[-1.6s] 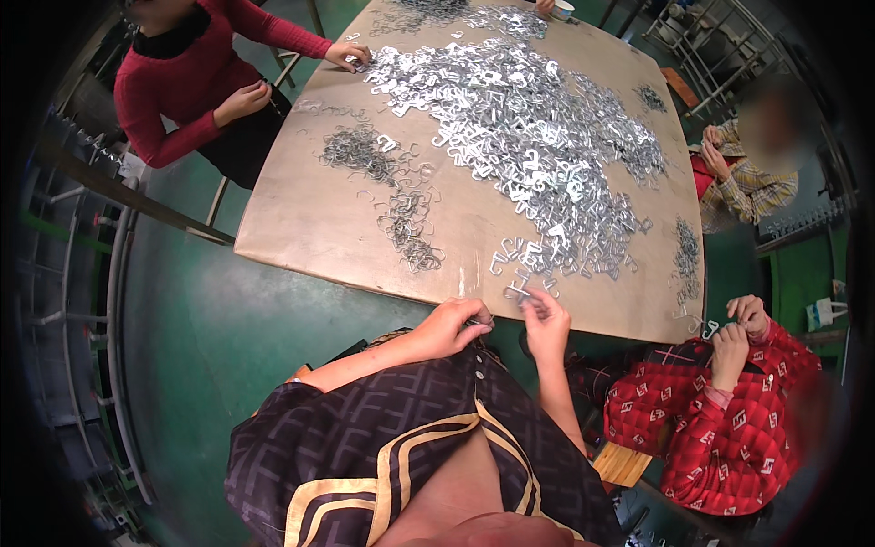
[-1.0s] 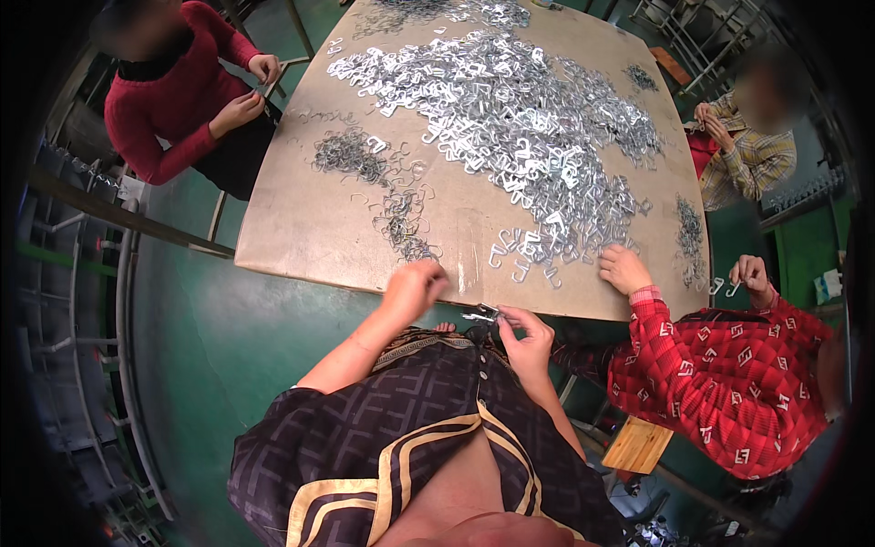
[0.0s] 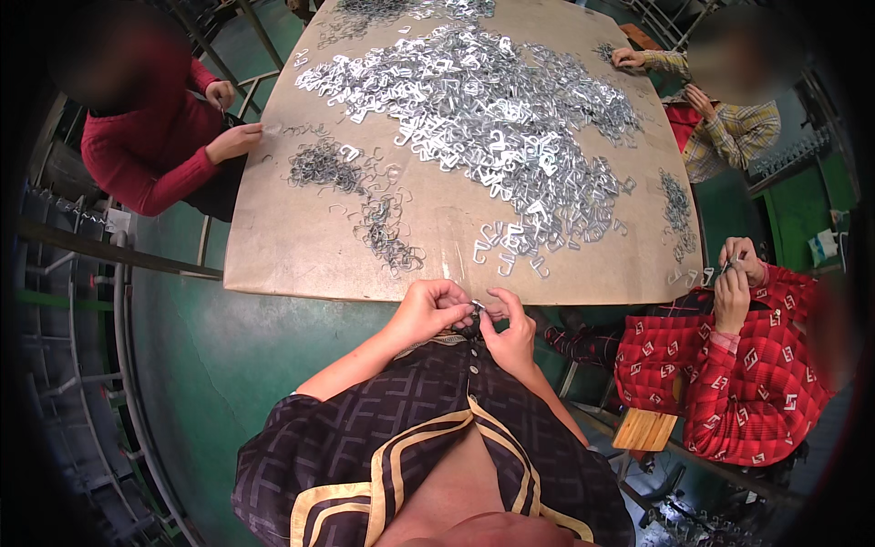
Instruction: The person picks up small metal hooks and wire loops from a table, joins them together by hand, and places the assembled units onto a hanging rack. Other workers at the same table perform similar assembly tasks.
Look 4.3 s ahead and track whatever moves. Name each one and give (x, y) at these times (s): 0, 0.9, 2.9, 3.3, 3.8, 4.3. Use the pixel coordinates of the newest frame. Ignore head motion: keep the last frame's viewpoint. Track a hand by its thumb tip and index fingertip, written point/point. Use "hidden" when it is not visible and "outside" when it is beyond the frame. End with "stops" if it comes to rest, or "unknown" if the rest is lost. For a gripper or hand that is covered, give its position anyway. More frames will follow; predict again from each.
flat silver hook: (540, 267) (540, 271) (478, 309) hidden hidden hidden
left hand: (469, 307)/(467, 305) (476, 325)/(475, 321) (470, 324)/(464, 317) (436, 298)/(433, 277) (405, 264)/(409, 254) (425, 237)/(423, 235)
right hand: (482, 314)/(491, 290) (527, 275)/(539, 264) (485, 311)/(487, 303) (493, 318)/(495, 311) (480, 327)/(480, 321) (471, 326)/(473, 317)

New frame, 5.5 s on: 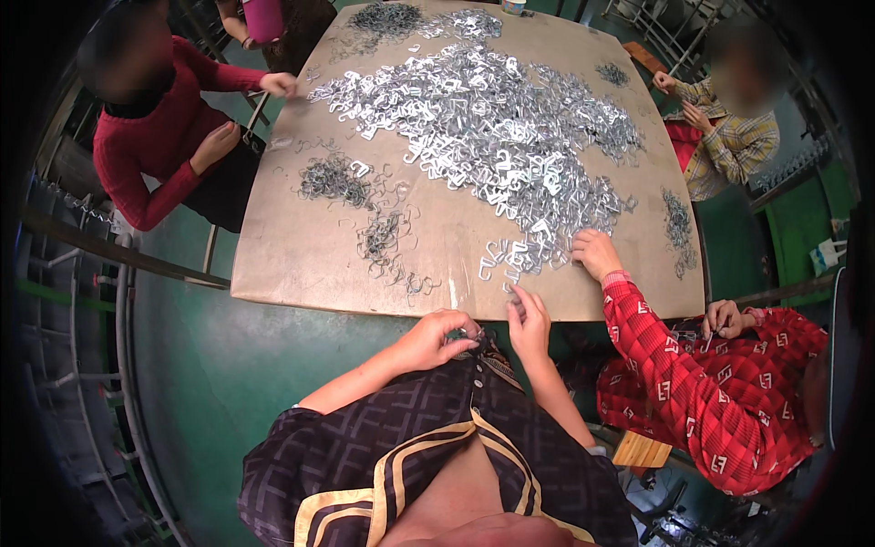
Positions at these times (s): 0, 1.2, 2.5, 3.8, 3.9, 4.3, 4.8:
chain of linked metal hooks: (481, 341) (468, 341) (461, 334) (470, 337) (471, 340) (463, 333) (462, 330)
flat silver hook: (487, 269) (487, 269) (487, 269) (487, 269) (487, 269) (487, 285) (466, 310)
left hand: (474, 347)/(472, 337) (474, 349)/(473, 340) (447, 325)/(447, 317) (466, 340)/(467, 332) (467, 343)/(468, 335) (463, 340)/(464, 332) (458, 329)/(454, 322)
right hand: (513, 307)/(513, 288) (511, 291)/(511, 278) (474, 331)/(479, 329) (495, 282)/(493, 262) (493, 277)/(490, 258) (485, 290)/(491, 282) (474, 318)/(478, 317)

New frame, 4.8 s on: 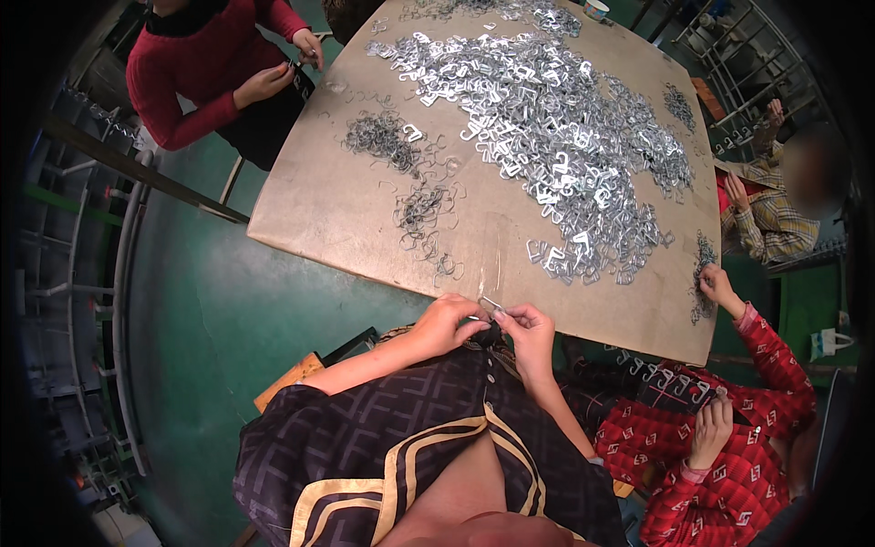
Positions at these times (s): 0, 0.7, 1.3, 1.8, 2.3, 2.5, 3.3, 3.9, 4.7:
chain of linked metal hooks: (483, 324) (487, 334) (491, 324) (496, 328) (501, 327) (502, 334) (493, 328) (495, 322) (486, 318)
flat silver hook: hidden hidden hidden hidden hidden (577, 273) (515, 306) (501, 320) hidden
thin wire loop: hidden (470, 246) (487, 269) (499, 316) hidden hidden hidden hidden hidden
left hand: (478, 322)/(476, 314) (464, 253)/(466, 247) (485, 275)/(484, 274) (494, 325)/(493, 319) (495, 323)/(497, 320) (500, 332)/(501, 328) (493, 329)/(495, 321) (485, 326)/(486, 318) (442, 253)/(438, 249)
right hand: (496, 314)/(501, 314) (496, 335)/(501, 333) (500, 330)/(503, 328) (501, 328)/(504, 326) (519, 323)/(521, 320) (566, 288)/(567, 269) (522, 302)/(523, 304) (496, 328)/(500, 313) (491, 324)/(495, 322)

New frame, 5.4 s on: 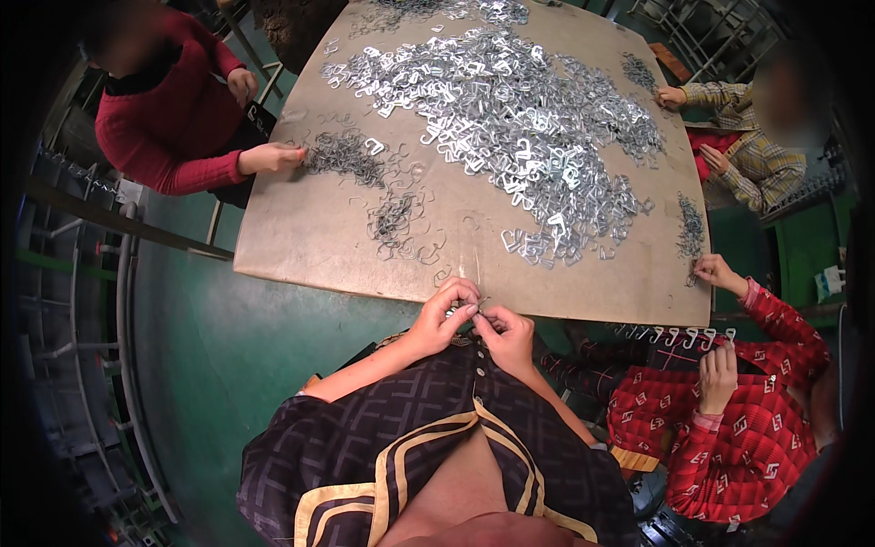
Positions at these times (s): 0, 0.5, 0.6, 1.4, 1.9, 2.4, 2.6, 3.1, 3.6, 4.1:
flat silver hook: hidden hidden (555, 273) (490, 300) (478, 304) (479, 302) (482, 305) hidden hidden hidden
thin wire loop: hidden hidden hidden hidden (429, 260) (438, 249) (471, 294) hidden hidden hidden
left hand: (474, 312)/(473, 307) (476, 324)/(474, 320) (478, 329)/(477, 323) (485, 327)/(481, 319) (431, 277)/(429, 275) (437, 270)/(436, 266) (466, 303)/(466, 297) (474, 312)/(474, 308) (485, 321)/(483, 312) (420, 236)/(411, 215)
right hand: (476, 318)/(480, 317) (512, 306)/(517, 299) (540, 277)/(550, 272) (490, 299)/(493, 291) (486, 312)/(488, 293) (485, 312)/(494, 283) (483, 312)/(493, 282) (479, 315)/(493, 282) (485, 317)/(496, 289) (496, 320)/(501, 296)

